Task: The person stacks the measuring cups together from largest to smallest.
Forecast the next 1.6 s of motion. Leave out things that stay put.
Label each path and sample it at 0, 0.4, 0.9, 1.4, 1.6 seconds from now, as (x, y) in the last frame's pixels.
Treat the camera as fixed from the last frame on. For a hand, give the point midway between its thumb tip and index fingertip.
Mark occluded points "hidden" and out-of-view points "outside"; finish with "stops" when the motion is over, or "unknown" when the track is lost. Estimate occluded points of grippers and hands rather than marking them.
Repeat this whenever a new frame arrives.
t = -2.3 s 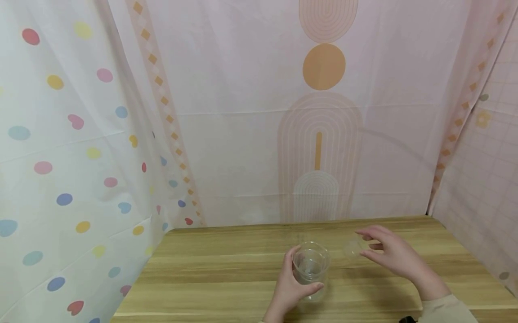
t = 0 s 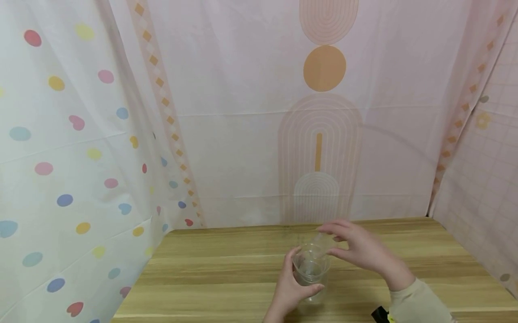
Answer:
small clear plastic measuring cup: (321, 243) (315, 250) (313, 256) (310, 261) (309, 262)
right hand: (310, 240) (305, 246) (302, 252) (299, 256) (298, 257)

